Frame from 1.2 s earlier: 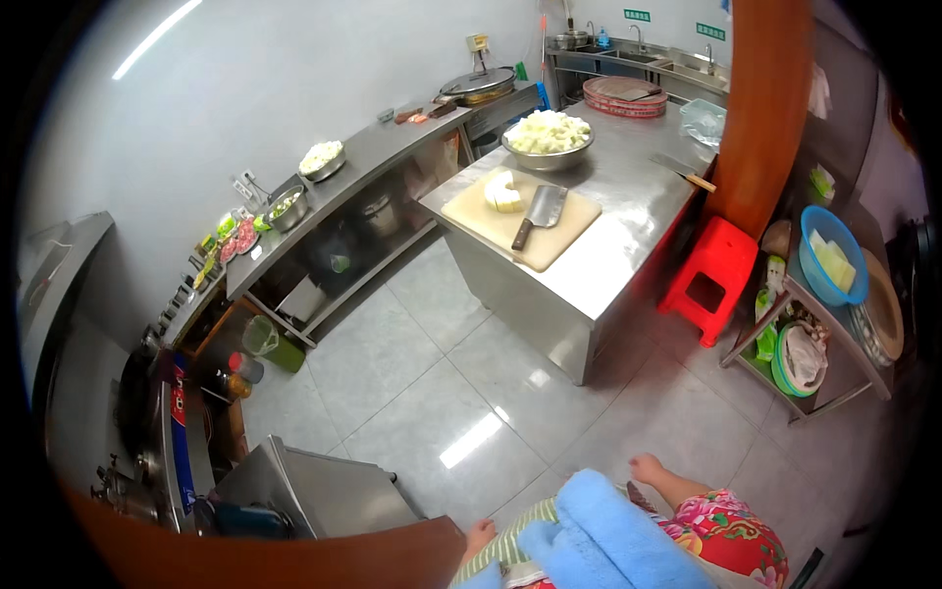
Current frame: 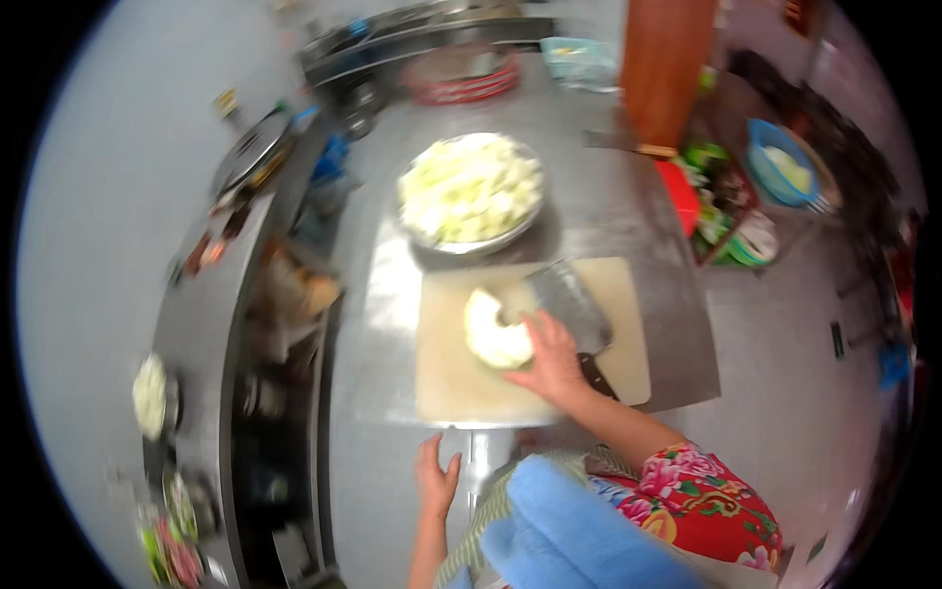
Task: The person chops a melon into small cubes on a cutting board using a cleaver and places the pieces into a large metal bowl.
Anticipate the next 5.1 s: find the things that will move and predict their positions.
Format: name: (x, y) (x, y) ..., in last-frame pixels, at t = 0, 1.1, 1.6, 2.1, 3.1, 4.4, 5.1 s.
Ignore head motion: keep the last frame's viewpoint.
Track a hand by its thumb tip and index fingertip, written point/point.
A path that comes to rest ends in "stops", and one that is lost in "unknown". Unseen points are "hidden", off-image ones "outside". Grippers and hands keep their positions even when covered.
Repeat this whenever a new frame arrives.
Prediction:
curved white melon piece: (492, 336) (505, 350) (533, 342) (535, 362) (509, 344) (515, 344) (528, 356)
cleaver with dark handle: (575, 318) (575, 318) (575, 318) (575, 318) (580, 314) (585, 305) (600, 310)
left hand: (459, 458)/(441, 435) (497, 351)/(517, 330) (518, 329)/(531, 320) (518, 365)/(517, 338) (529, 384)/(518, 317) (509, 340)/(496, 312) (320, 359)/(324, 345)
right hand: (509, 377)/(526, 317) (502, 367)/(517, 316) (532, 367)/(533, 300) (544, 368)/(503, 324) (588, 381)/(614, 339) (594, 355)/(616, 329) (395, 358)/(404, 347)

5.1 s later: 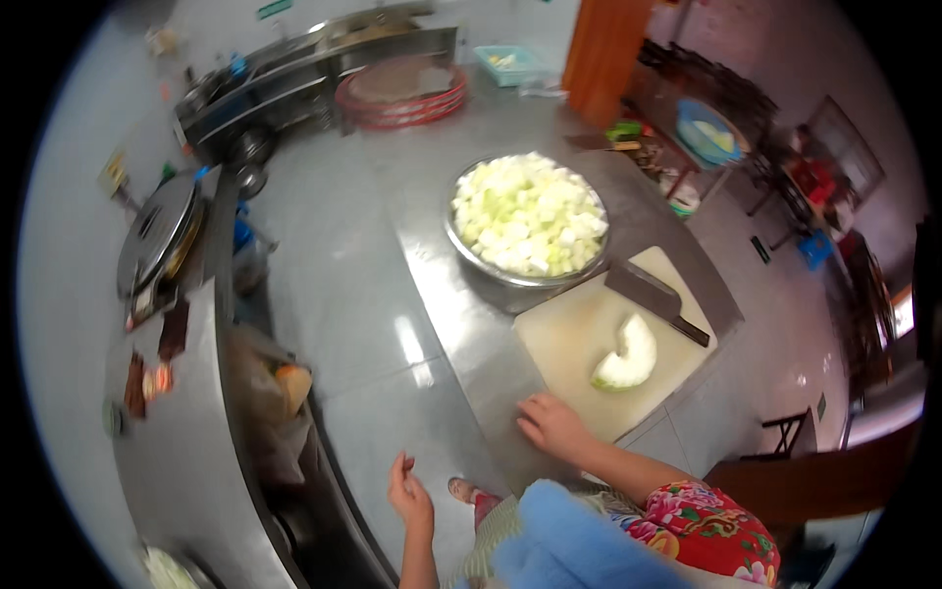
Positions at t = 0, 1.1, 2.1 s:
large metal bowl of melon cubes: (528, 219) (526, 218) (494, 205)
left hand: (413, 471)/(408, 453) (457, 241)/(465, 249) (442, 257)/(456, 259)
right hand: (525, 422)/(525, 406) (592, 295)/(583, 295) (531, 174)/(525, 184)

